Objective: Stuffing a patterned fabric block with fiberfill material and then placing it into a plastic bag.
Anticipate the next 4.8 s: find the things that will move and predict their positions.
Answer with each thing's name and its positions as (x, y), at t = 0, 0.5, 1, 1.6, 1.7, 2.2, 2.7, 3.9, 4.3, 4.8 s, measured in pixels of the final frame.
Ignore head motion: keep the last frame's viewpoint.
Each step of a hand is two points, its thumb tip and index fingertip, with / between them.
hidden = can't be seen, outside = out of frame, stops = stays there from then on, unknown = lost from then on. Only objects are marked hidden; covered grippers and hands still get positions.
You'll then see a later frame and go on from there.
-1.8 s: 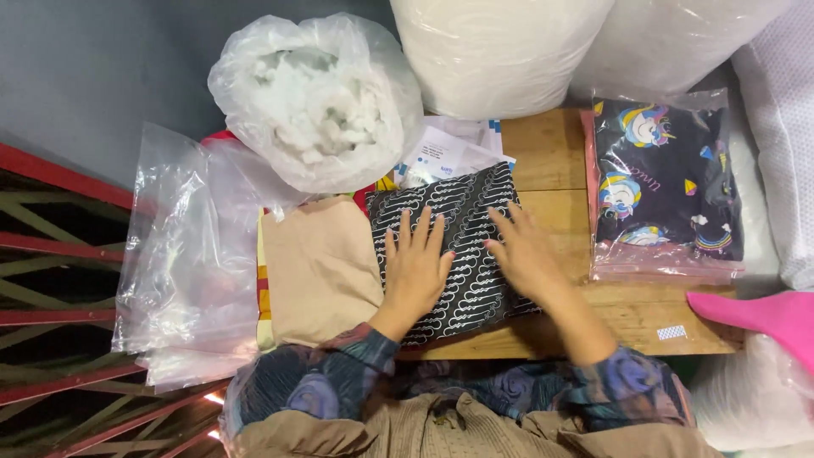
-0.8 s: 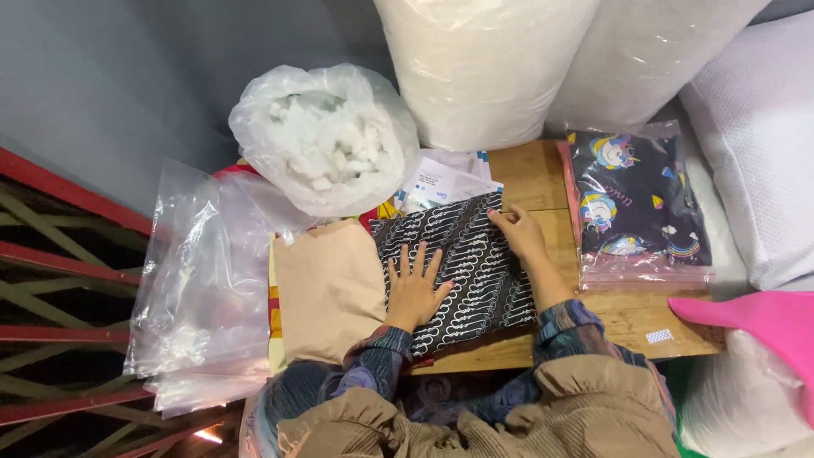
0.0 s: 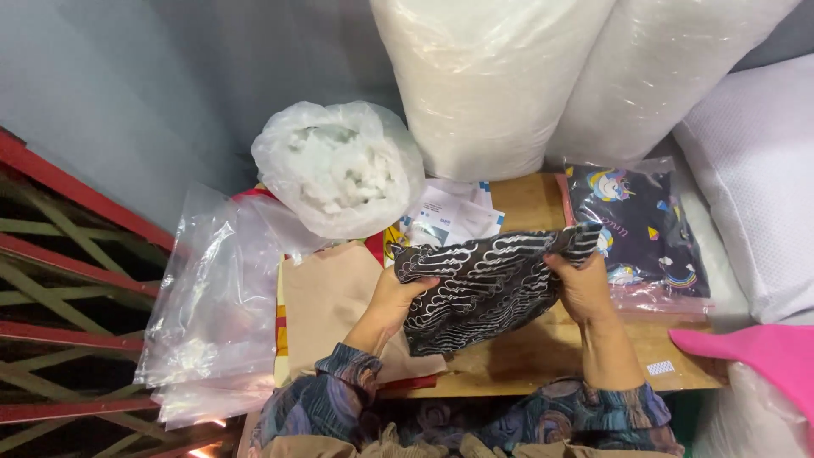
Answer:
black and white patterned fabric cushion: (486, 288) (470, 276) (466, 296) (459, 301) (464, 293) (479, 278) (476, 299) (458, 301) (458, 304) (453, 297)
left hand: (441, 283)/(434, 263) (409, 267)/(404, 251) (382, 248)/(382, 235) (413, 269)/(385, 268) (419, 270)/(407, 266) (434, 284)/(425, 261) (428, 270)/(425, 258) (449, 323)/(424, 291) (447, 327)/(422, 296) (410, 303)/(405, 284)
right hand: (541, 260)/(553, 239) (523, 269)/(535, 223) (524, 251)/(532, 237) (494, 263)/(500, 247) (506, 255)/(509, 241) (535, 253)/(535, 238) (527, 250)/(531, 241) (454, 282)/(458, 262) (441, 275)/(435, 259) (424, 290)/(433, 266)

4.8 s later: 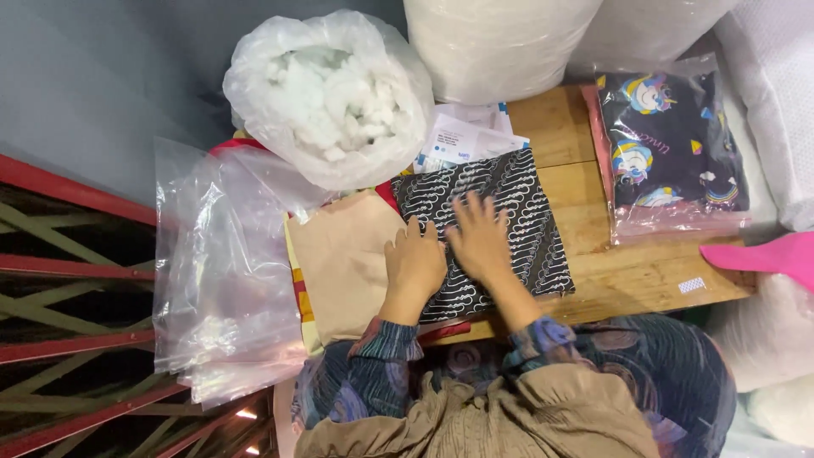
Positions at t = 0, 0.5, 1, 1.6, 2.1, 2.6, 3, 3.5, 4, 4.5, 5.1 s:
black and white patterned fabric cushion: (483, 234) (466, 241) (469, 237) (532, 192) (514, 195) (479, 224) (481, 231) (480, 223) (474, 222) (475, 230) (630, 361)
left hand: (439, 246)/(429, 225) (449, 247)/(442, 227) (470, 250)/(458, 231) (471, 208)/(444, 200) (463, 236)/(438, 203) (440, 231)/(396, 182) (472, 259)/(459, 228) (456, 209)/(445, 180) (460, 219)/(442, 195) (489, 291)/(462, 256) (486, 314)/(490, 276)
right hand: (449, 229)/(455, 201) (465, 223)/(460, 214) (485, 229)/(495, 220) (557, 216)/(568, 177) (538, 210)/(572, 152) (546, 174)/(590, 133) (471, 241)/(470, 214) (467, 199)/(471, 170) (486, 209)/(487, 187) (524, 260)/(549, 241) (705, 290)/(779, 227)

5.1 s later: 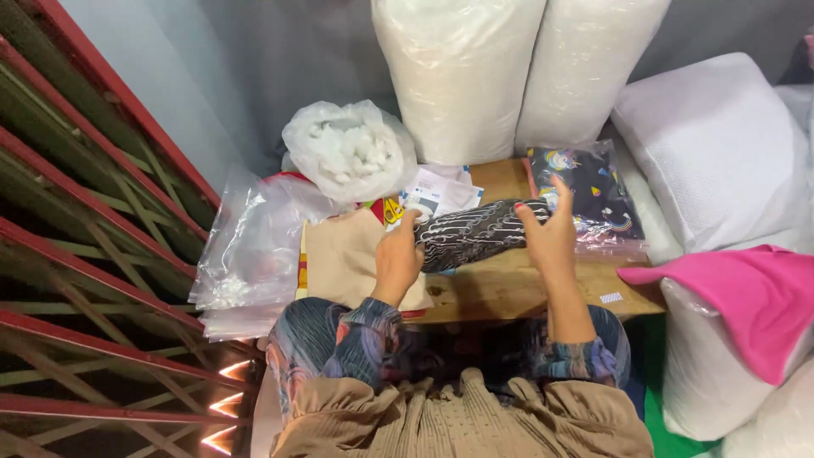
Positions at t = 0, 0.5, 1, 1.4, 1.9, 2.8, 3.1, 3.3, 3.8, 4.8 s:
black and white patterned fabric cushion: (478, 233) (477, 210) (445, 249) (443, 261) (443, 263) (485, 230) (484, 226) (477, 229) stops
left hand: (419, 248)/(419, 214) (425, 243)/(429, 220) (451, 253)/(443, 236) (444, 257)/(437, 242) (439, 220)/(429, 202) (435, 259)/(431, 243) (365, 223)/(357, 212) (301, 217)/(290, 217) (267, 213)/(258, 212) (252, 210)/(256, 206)
right hand: (519, 202)/(553, 173) (550, 205)/(557, 188) (464, 246)/(470, 230) (447, 253)/(452, 237) (443, 217)/(448, 199) (452, 223)/(462, 200) (418, 216)/(424, 194) (314, 238)/(310, 218) (258, 223)/(264, 228) (330, 147)/(339, 156)

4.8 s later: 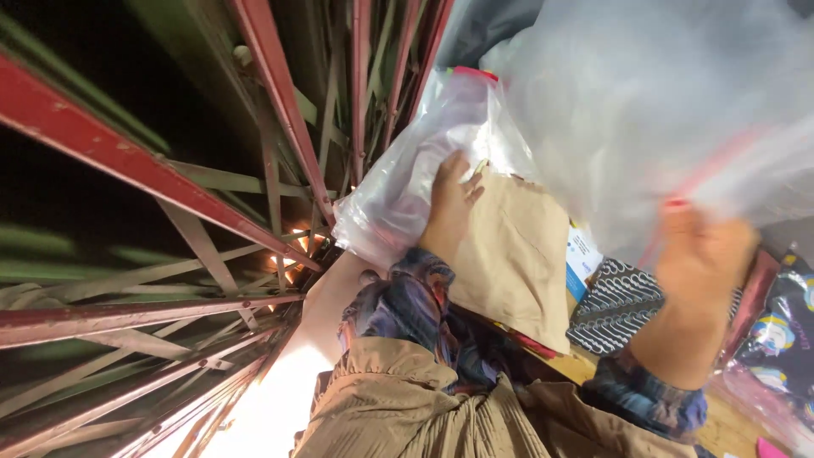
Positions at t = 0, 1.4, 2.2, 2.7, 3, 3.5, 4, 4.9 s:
clear plastic zip bag: (661, 134) (511, 195) outside (807, 399) outside outside outside outside
left hand: (462, 163)/(461, 150) (440, 158)/(420, 139) (608, 201)/(569, 182) (643, 265)/(670, 230) (695, 268)/(733, 250) (716, 290)/(735, 248) (676, 388)/(733, 355) (801, 400)/(812, 404)
right hand: (676, 201)/(670, 219) (537, 269)/(521, 264) outside (802, 403)/(807, 392) outside (761, 382)/(778, 374) (755, 367)/(741, 367) (716, 371)/(707, 366)

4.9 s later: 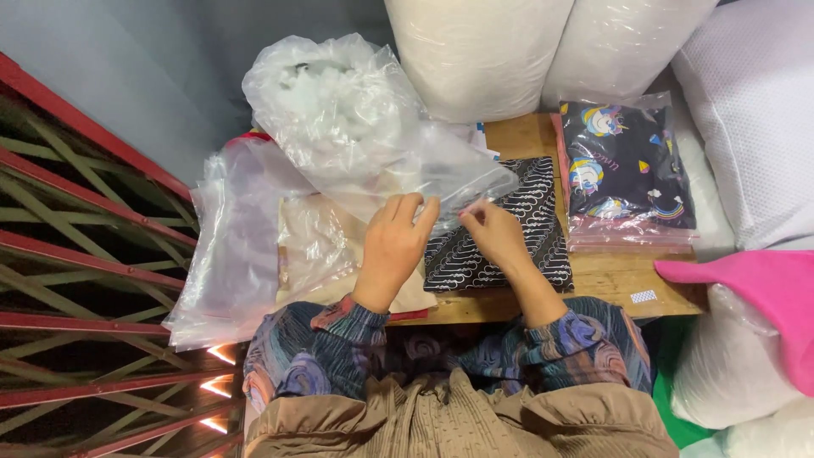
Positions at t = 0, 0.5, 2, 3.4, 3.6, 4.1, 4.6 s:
black and white patterned fabric cushion: (499, 226) (497, 221) (466, 216) (478, 205) (477, 204) (480, 242) (486, 227)
clear plastic zip bag: (388, 146) (397, 191) (374, 189) stops
left hand: (430, 201)/(435, 199) (469, 262)/(469, 239) (453, 203)/(425, 192) (420, 181)/(430, 178) (414, 189)/(422, 191) (442, 222)/(414, 205) (466, 227)/(479, 221)
right hand: (462, 218)/(466, 218) (508, 235)/(515, 226) (524, 202)/(555, 181) (561, 183)/(564, 183) (552, 182)/(556, 186) (489, 249)/(484, 213) (505, 203)/(518, 180)

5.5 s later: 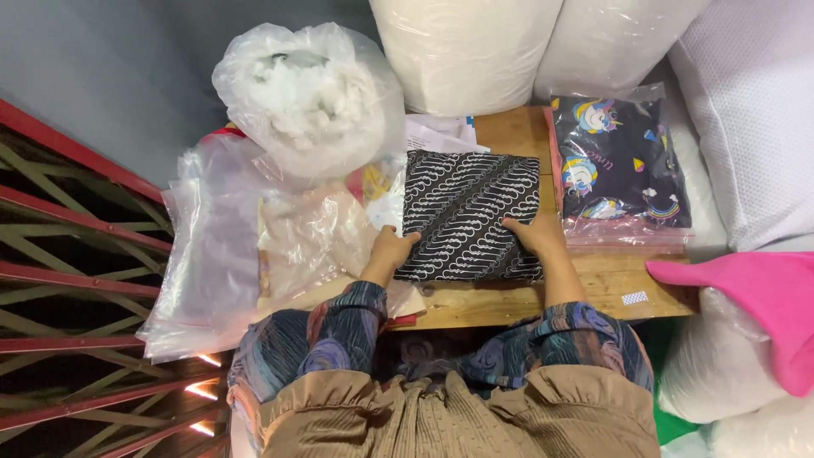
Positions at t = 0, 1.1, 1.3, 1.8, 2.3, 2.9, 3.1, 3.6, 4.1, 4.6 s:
black and white patterned fabric cushion: (468, 216) (454, 199) (452, 197) (484, 189) (523, 153) (476, 214) (442, 233) (474, 209) (458, 193) (468, 196)
clear plastic zip bag: (346, 193) (346, 193) (346, 193) (346, 193) (365, 187) (370, 166) (359, 141) (367, 106) (377, 104) (391, 106)
left hand: (418, 234)/(395, 231) (468, 221)/(479, 203) (469, 225)/(485, 189) (433, 209)/(440, 196) (422, 271)/(413, 262) (394, 203)/(391, 212) (383, 194)/(379, 182) (413, 190)/(417, 188) (420, 196)/(429, 188) (421, 192)/(427, 183)
right hand: (500, 226)/(526, 214) (444, 250)/(461, 193) (462, 248)/(480, 187) (503, 214)/(512, 170) (529, 184)/(548, 141) (505, 238)/(501, 192) (491, 255)/(469, 225) (510, 232)/(505, 198) (483, 221)/(477, 187) (496, 205)/(490, 187)

